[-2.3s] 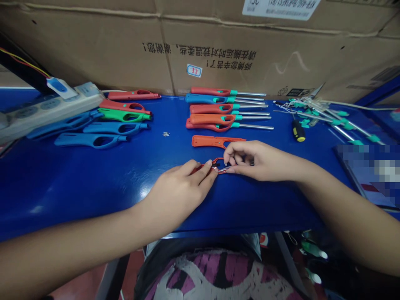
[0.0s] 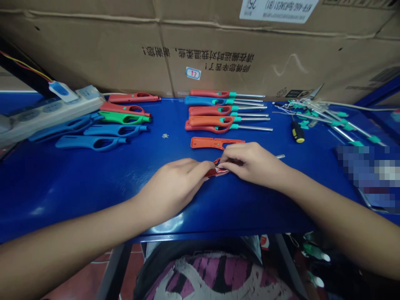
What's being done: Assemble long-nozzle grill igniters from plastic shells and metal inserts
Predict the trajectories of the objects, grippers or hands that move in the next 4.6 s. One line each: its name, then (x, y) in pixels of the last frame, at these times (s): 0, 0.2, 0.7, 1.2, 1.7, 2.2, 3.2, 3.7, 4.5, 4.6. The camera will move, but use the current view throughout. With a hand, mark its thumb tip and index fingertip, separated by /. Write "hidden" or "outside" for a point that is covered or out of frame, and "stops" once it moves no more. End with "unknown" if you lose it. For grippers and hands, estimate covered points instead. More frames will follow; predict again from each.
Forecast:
green plastic trigger: hidden hidden hidden hidden hidden hidden (267, 147) (244, 149) (225, 164) (225, 165)
left hand: (208, 178)/(214, 171) (207, 180)/(215, 169) (201, 183)/(220, 173) (200, 183)/(219, 174) (201, 184)/(220, 175) (198, 184)/(219, 175) (202, 181)/(216, 173) (209, 179)/(218, 172) (212, 176)/(216, 177) (212, 176)/(216, 176)
right hand: (220, 165)/(224, 169) (224, 170)/(225, 163) (235, 175)/(237, 176) (232, 174)/(237, 175) (233, 170)/(235, 175) (276, 116)/(274, 117) (266, 145)/(265, 143) (250, 154)/(254, 156) (237, 165)/(233, 170) (237, 165)/(232, 171)

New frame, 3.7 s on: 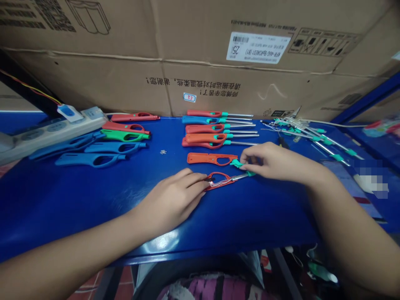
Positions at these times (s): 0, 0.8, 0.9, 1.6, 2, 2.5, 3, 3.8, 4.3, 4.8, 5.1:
red igniter shell half with metal nozzle: (214, 181) (213, 184) (213, 184) (212, 186) (210, 186) (207, 188) (203, 188) (203, 187) (201, 187) stops
green plastic trigger: (237, 164) (219, 178) (219, 179) (215, 183) (214, 184) (213, 185) (212, 185) (213, 183) (211, 183) (208, 183) (208, 182)
left hand: (205, 194)/(213, 187) (208, 191)/(211, 191) (207, 190)/(211, 191) (207, 199)/(210, 197) (209, 194)/(210, 195) (204, 185)/(207, 186) (203, 193)/(207, 181) (203, 194)/(205, 186) stops
right hand: (243, 169)/(246, 170) (231, 179)/(228, 184) (231, 179)/(227, 185) (227, 186)/(225, 190) (227, 188)/(228, 193) (224, 189)/(228, 193) (223, 190)/(227, 192) (223, 185)/(226, 190) (222, 185)/(223, 191) (220, 187)/(218, 189) (219, 186)/(217, 187)

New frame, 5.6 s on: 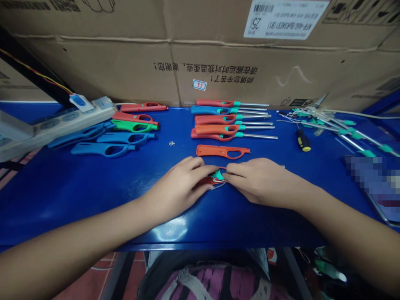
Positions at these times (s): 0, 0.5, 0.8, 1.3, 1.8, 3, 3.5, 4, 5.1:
red igniter shell half with metal nozzle: (211, 179) (215, 176) (217, 176) (219, 176) (218, 176) (213, 178) (213, 181) (214, 181) (220, 173)
left hand: (213, 184)/(220, 171) (204, 188)/(218, 173) (203, 186)/(219, 173) (202, 186)/(218, 173) (206, 187)/(214, 184) (208, 188)/(215, 186) (209, 193)/(216, 190) (208, 194)/(216, 190) (209, 184)/(223, 178)
right hand: (234, 181)/(227, 181) (233, 186)/(223, 183) (232, 176)/(231, 179) (234, 178)/(230, 178) (236, 180)/(237, 179) (233, 182)/(230, 187) (235, 185)/(234, 192) (234, 186)/(233, 189) (314, 128)/(316, 122)

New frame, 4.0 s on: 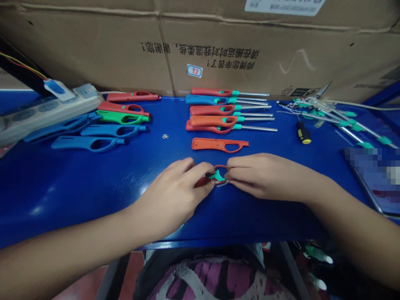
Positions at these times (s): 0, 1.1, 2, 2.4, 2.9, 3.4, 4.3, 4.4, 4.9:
red igniter shell half with metal nozzle: (210, 177) (219, 169) (217, 176) (208, 174) (201, 172) (206, 177) (210, 177) stops
green plastic trigger: (218, 176) (222, 168) (225, 171) (223, 171) (220, 172) stops
clear gas cartridge with valve: hidden hidden (285, 104) (207, 158) (196, 151) (203, 158) (197, 165) stops
left hand: (204, 190)/(212, 186) (205, 180)/(220, 173) (215, 177)/(223, 175) (214, 157)/(218, 159) (209, 153)/(201, 146) (211, 162)/(207, 163) (210, 167)/(210, 163) (210, 167)/(210, 164) (211, 170)/(212, 166)
right hand: (232, 182)/(230, 184) (316, 119)/(317, 113) (295, 112)/(288, 112) (225, 176)/(205, 166) (217, 176)/(215, 174) (220, 170)/(219, 172) (220, 163)/(222, 163) stops

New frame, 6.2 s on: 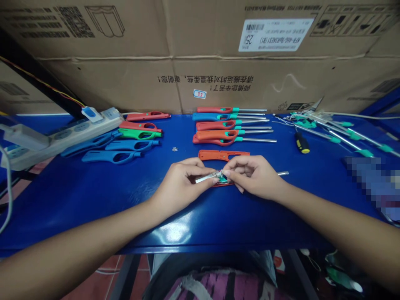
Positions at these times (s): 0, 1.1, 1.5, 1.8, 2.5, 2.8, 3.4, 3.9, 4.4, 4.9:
red igniter shell half with metal nozzle: (217, 184) (217, 184) (208, 179) (207, 180) (205, 181) (201, 182) (206, 183) (203, 184) (202, 185) (205, 181)
green plastic trigger: (223, 179) (223, 179) (220, 177) (220, 177) (218, 180) (218, 180) (218, 181) (217, 176) (213, 181) (216, 178)
clear gas cartridge with valve: (208, 177) (209, 176) (199, 183) (199, 182) (205, 184) (201, 184) (204, 184) (204, 186) (205, 186) (202, 183)
left hand: (217, 179)/(221, 174) (214, 181)/(216, 176) (204, 187)/(203, 183) (205, 187)/(205, 182) (205, 186)/(206, 186) (200, 187)/(205, 186) (200, 186)/(206, 185) (202, 186)/(204, 189) (201, 187)/(204, 188) (204, 184)/(205, 181)
right hand: (220, 176)/(225, 177) (219, 172)/(224, 175) (221, 170)/(222, 174) (224, 170)/(221, 171) (224, 179)/(214, 177) (224, 185)/(209, 182) (225, 182)/(212, 181) (226, 191)/(209, 190) (226, 199)/(210, 190) (228, 185)/(225, 181)

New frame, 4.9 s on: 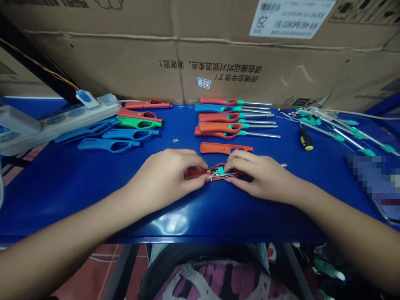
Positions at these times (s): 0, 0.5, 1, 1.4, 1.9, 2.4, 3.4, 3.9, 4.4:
red igniter shell half with metal nozzle: (209, 173) (216, 171) (216, 171) (214, 172) (213, 171) (212, 172) (216, 167) stops
left hand: (206, 177)/(207, 174) (215, 179)/(217, 179) (213, 178)/(217, 178) (210, 176)/(212, 176) (208, 177)/(213, 177) (205, 177)/(211, 173) (205, 174)/(222, 172) stops
right hand: (230, 178)/(227, 175) (231, 178)/(228, 178) (230, 175)/(229, 174) (232, 175)/(230, 176) (232, 175)/(230, 174) (232, 172)/(232, 174) stops

